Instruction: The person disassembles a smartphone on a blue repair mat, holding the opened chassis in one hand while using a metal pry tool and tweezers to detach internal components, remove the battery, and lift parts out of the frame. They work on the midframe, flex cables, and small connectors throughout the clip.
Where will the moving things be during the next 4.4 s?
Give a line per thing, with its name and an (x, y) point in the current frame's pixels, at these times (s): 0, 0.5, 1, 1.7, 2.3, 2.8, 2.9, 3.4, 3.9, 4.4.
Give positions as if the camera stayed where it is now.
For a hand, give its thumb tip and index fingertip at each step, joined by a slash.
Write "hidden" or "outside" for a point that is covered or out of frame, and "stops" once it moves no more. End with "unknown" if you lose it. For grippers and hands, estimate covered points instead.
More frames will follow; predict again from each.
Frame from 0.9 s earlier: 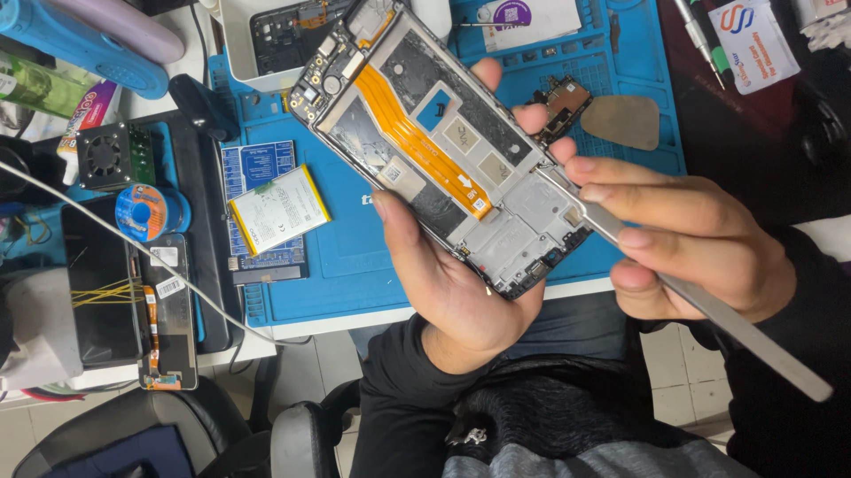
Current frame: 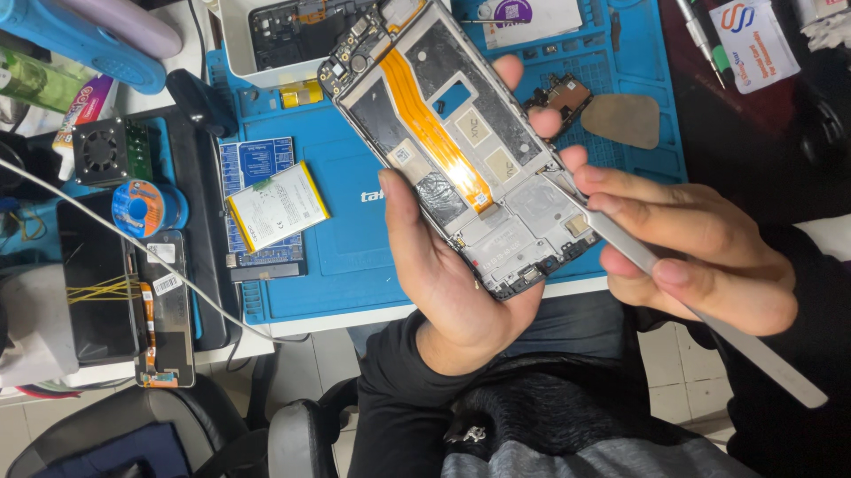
long metal tweezers: (678, 287) (681, 286) (710, 286) (706, 277) (712, 271) (676, 301) (675, 301) (694, 286) (693, 289) (668, 289)
left hand: (374, 174)/(465, 94) (382, 178)/(468, 97) (381, 197)/(486, 101) (372, 197)/(470, 77) (344, 182)/(505, 97) (354, 178)/(502, 108) (352, 176)/(506, 116) (360, 184)/(482, 113) (360, 182)/(480, 110) (362, 178)/(468, 109)
right hand: (599, 261)/(674, 263) (605, 259)/(686, 261) (630, 273)/(610, 206) (638, 260)/(628, 201) (659, 263)/(608, 208) (605, 267)/(681, 274) (608, 272)/(684, 279) (599, 266)/(656, 255) (627, 268)/(682, 266) (599, 259)/(661, 272)

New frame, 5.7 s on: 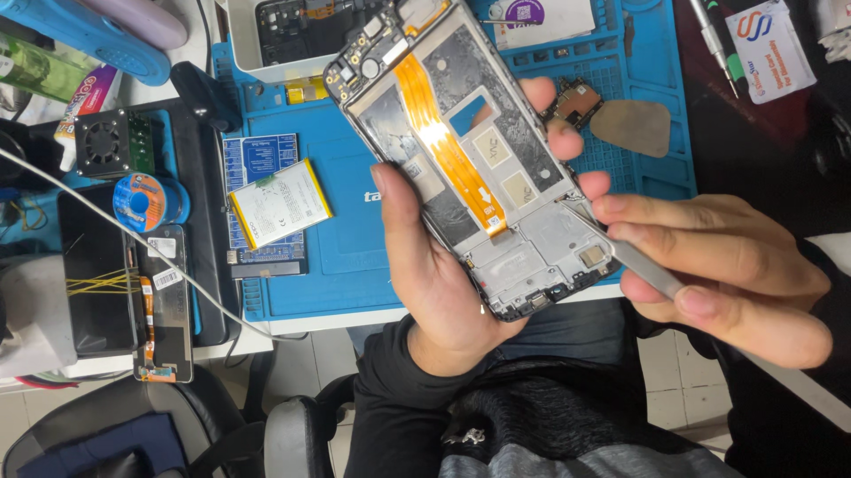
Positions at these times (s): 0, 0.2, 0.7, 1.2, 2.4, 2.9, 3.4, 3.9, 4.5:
opened smartphone chassis with orange flex cable: (468, 154) (468, 155) (479, 147) (474, 152) (475, 141) (470, 143) (453, 152) (451, 158) (446, 158)
long metal tweezers: (699, 308) (696, 306) (692, 311) (726, 315) (714, 310) (690, 305) (654, 300) (659, 292) (658, 292)
left hand: (365, 177)/(517, 120) (365, 176)/(516, 120) (375, 158)/(504, 102) (363, 172)/(559, 125) (365, 156)/(541, 114) (365, 166)/(528, 114) (362, 195)/(503, 126) (361, 203)/(465, 114) (357, 203)/(461, 114)
right hand: (602, 274)/(685, 281) (618, 271)/(702, 285) (611, 274)/(685, 282) (648, 302)/(673, 254) (640, 286)/(705, 292) (605, 266)/(670, 277) (587, 260)/(640, 276) (590, 256)/(641, 267) (587, 265)/(626, 269)

